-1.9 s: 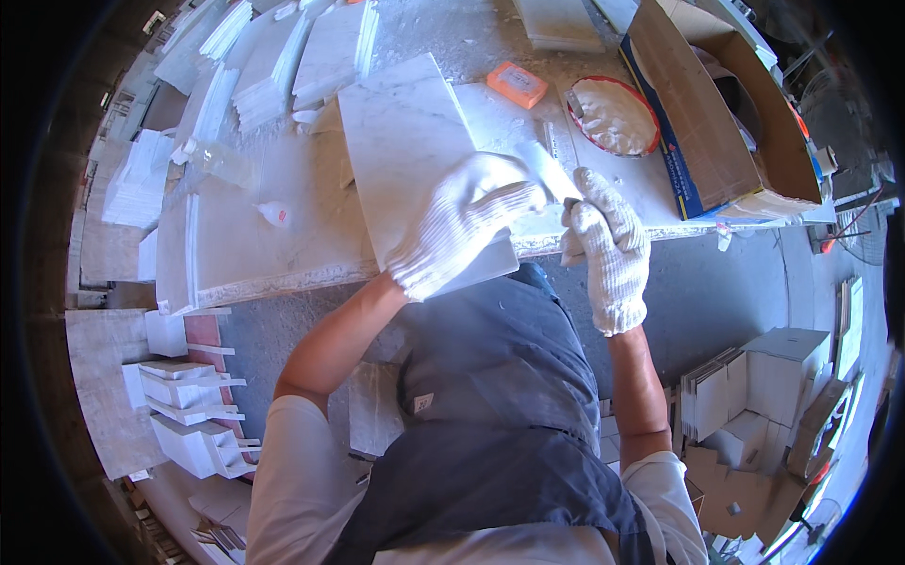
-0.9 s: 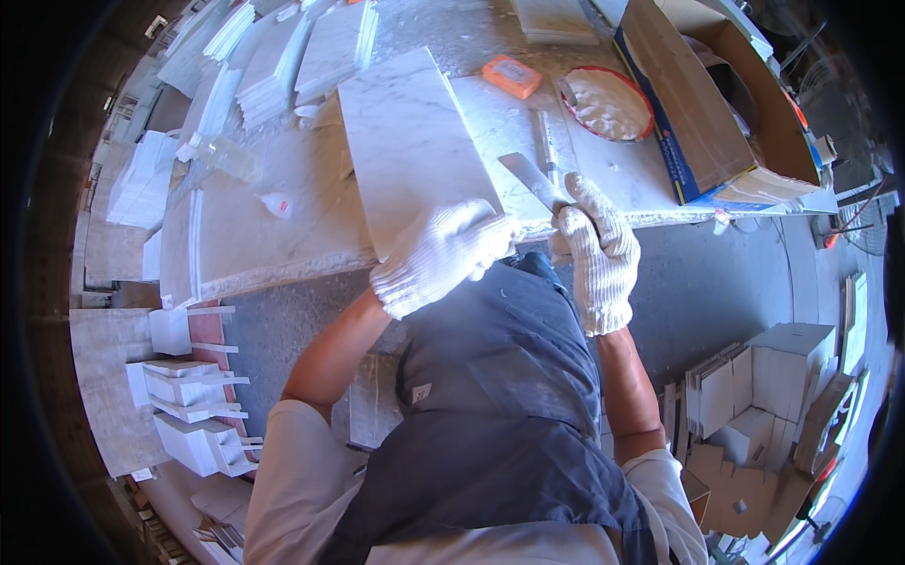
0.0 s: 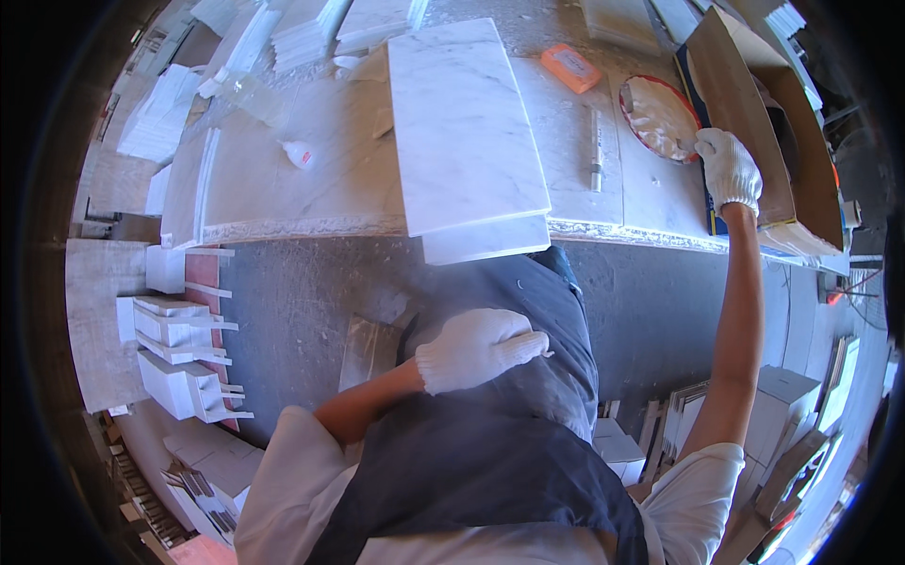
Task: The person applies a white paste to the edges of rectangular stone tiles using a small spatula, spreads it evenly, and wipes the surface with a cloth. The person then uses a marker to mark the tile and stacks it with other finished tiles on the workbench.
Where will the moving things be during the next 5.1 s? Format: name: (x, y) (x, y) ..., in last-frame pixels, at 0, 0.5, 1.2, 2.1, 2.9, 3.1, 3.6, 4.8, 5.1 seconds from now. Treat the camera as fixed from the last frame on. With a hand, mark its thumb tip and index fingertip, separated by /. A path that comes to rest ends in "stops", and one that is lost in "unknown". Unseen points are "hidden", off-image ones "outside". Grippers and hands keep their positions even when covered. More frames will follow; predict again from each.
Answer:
white marker pen: (595, 148) (595, 148) (595, 148) (595, 148) (595, 148) (595, 148) (623, 145) (622, 167) (548, 119)
left hand: (543, 340)/(531, 353) (510, 302)/(512, 304) (518, 303)/(518, 293) (527, 311)/(525, 301) (530, 311)/(530, 299) (534, 318)/(535, 304) (521, 304)/(517, 287) (480, 282)/(467, 261) (490, 286)/(476, 249)
right hand: (703, 143)/(703, 137) (642, 160)/(647, 142) (615, 212)/(624, 176) (678, 179)/(685, 166) (645, 181)/(666, 167) (588, 168)/(607, 152) (605, 170)/(600, 160) (572, 159)/(564, 140) (495, 122)/(492, 129)

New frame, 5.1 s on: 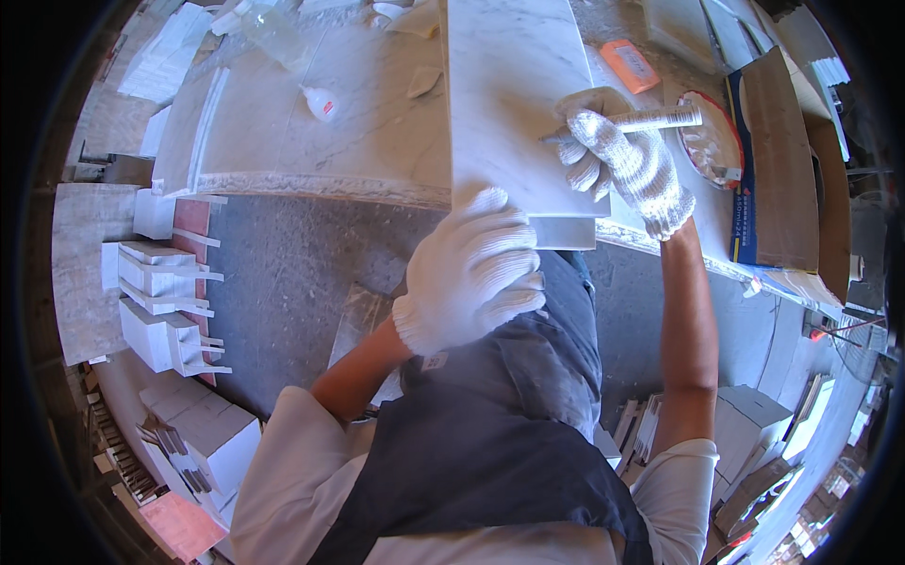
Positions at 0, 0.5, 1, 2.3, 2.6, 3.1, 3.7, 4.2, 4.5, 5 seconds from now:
white marker pen: (629, 123) (595, 117) (594, 116) (618, 110) (621, 108) (649, 192) (652, 251) (688, 254) (664, 167) (628, 148)
left hand: (537, 288)/(530, 246) (513, 266)/(503, 231) (513, 269)/(503, 228) (520, 200)/(511, 169) (532, 215)/(521, 185) (516, 228)/(511, 207) (542, 273)/(543, 236) (592, 277)/(620, 222) (569, 114)/(564, 56) (586, 282)/(616, 207)
right hand: (580, 114)/(560, 116) (546, 142)/(546, 129) (544, 147)/(542, 128) (568, 101)/(563, 109) (569, 100)/(563, 108) (623, 172)/(595, 156) (606, 249)/(575, 231) (666, 232)/(635, 222) (623, 184)/(640, 184) (629, 193)/(647, 177)

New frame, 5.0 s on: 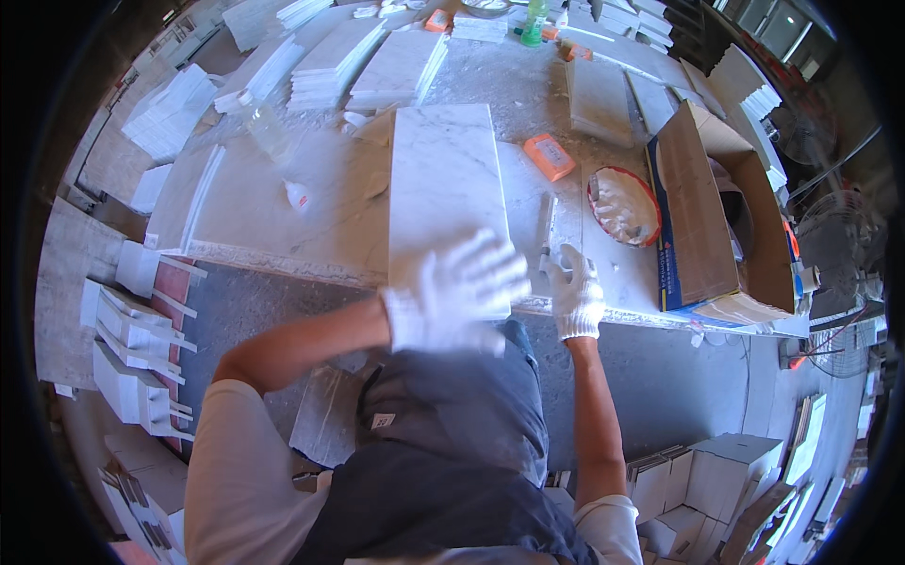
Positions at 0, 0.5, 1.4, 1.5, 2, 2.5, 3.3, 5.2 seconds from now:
white marble tile: (450, 201) (445, 196) (433, 195) (433, 186) (343, 99) (294, 40) (332, 50) (427, 45)
left hand: (502, 338)/(524, 275) (400, 260)/(380, 231) (385, 239)/(387, 243) (378, 237)/(381, 239) (277, 113)/(290, 127) (254, 47)/(261, 52) (301, 48)/(303, 58) (376, 43)/(378, 58)
right hand: (551, 267)/(569, 251) (487, 271)/(514, 235) (469, 302)/(482, 261) (475, 294)/(483, 260) (468, 248)/(482, 209) (465, 241)/(479, 211) (486, 247)/(491, 227) (485, 70)/(493, 43)

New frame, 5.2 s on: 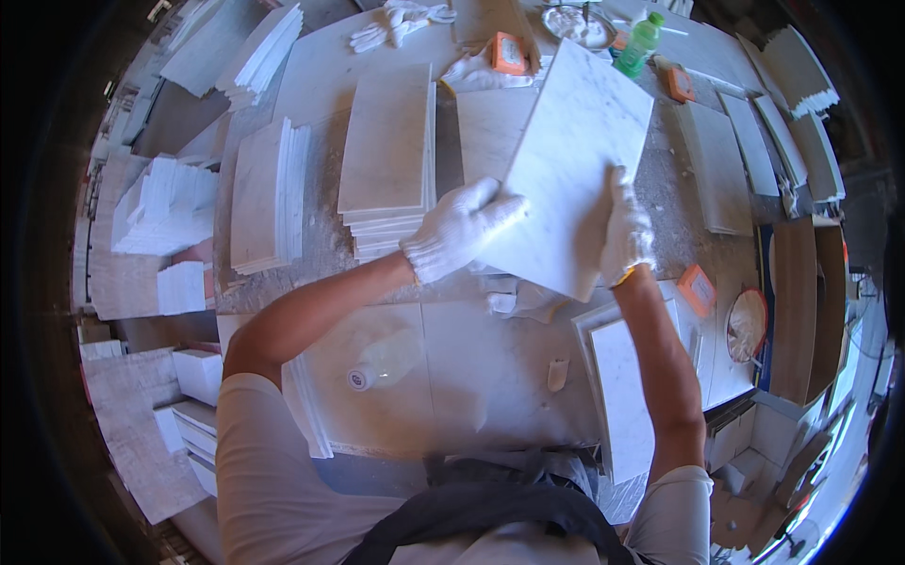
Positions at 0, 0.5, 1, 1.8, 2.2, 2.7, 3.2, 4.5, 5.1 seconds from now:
white marble tile: (568, 167) (600, 167) (591, 173) (590, 175) (588, 173) (595, 162) (466, 144) (400, 154) (396, 180)
left hand: (514, 203)/(509, 209) (405, 172)/(396, 144) (402, 174)/(393, 146) (400, 175)/(391, 147) (398, 176)/(388, 147) (406, 173)/(395, 146) (353, 133)/(360, 130) (360, 171)/(364, 166) (204, 305)/(219, 279)
right hand: (637, 189)/(657, 165) (637, 151)/(634, 155) (637, 181)/(626, 152) (632, 154)/(621, 166) (637, 157)/(621, 171) (634, 142)/(623, 144) (493, 140)/(490, 126) (424, 192)/(428, 182) (654, 272)/(657, 250)

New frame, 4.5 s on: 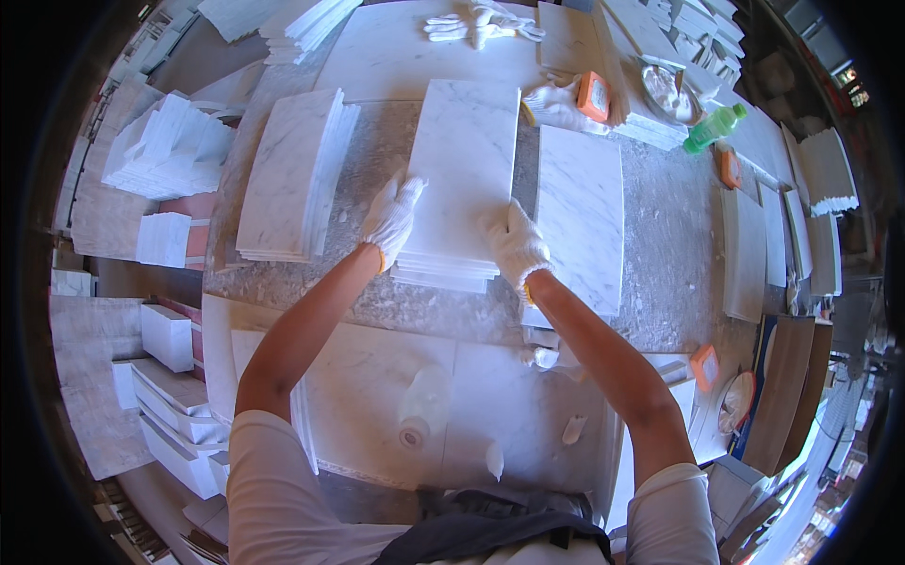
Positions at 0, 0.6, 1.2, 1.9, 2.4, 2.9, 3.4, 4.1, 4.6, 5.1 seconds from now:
white marble tile: (461, 169) (458, 190) stops
white marble tile: (641, 448) (641, 448) (641, 448) (641, 448) (641, 448) (641, 448) (641, 448) (635, 449) (635, 460) (625, 461)
left hand: (418, 178)/(418, 171) (222, 331)/(248, 296) (636, 495)/(665, 473) (627, 444)/(639, 439) (625, 506)/(630, 494) (562, 516)/(570, 505) (560, 514)/(559, 504) (578, 487)/(576, 472) (572, 487)/(568, 481) (551, 499)/(552, 480)
right hand: (485, 221)/(488, 210) (692, 356)/(696, 335) (671, 473)/(674, 454) (686, 480)/(670, 464) (668, 492)/(658, 474) (628, 476)/(659, 442) (595, 532)/(619, 508) (620, 518)/(641, 505) (630, 529)/(619, 507) (611, 538)/(606, 516)

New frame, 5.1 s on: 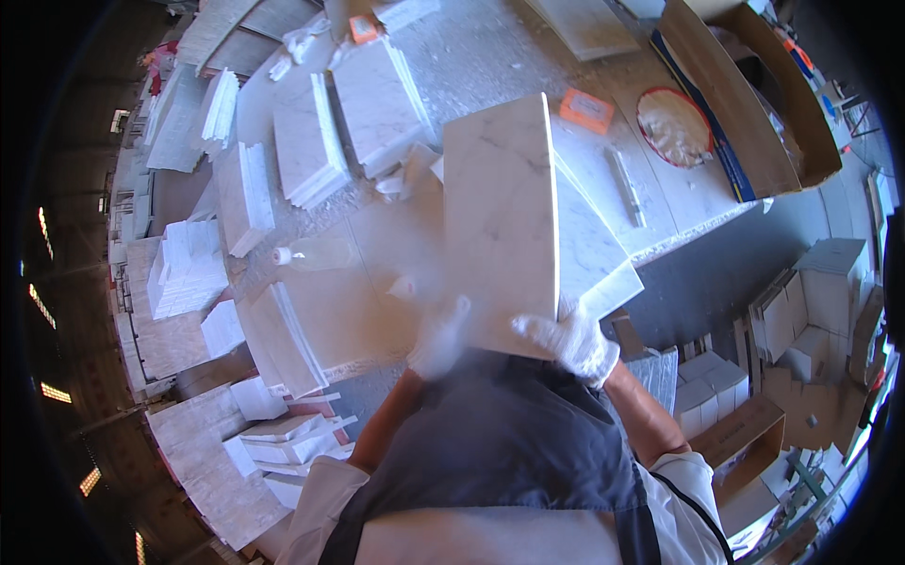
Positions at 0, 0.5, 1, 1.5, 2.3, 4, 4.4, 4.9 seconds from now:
white marble tile: (501, 226) (309, 288) (287, 355) (280, 342) stops
left hand: (466, 308)/(469, 291) (335, 349)/(356, 331) (279, 408)/(289, 388) (300, 396)/(311, 397) (410, 337)/(406, 327) (464, 339)/(464, 326) (465, 331)/(460, 311) (471, 333)/(464, 314)
right hand: (520, 319)/(514, 297) (329, 384)/(321, 352) (314, 379)/(308, 367) (347, 397)/(345, 398) (471, 158)/(479, 120) (498, 274)/(497, 224) (525, 330)/(527, 295) (544, 230)/(550, 183)

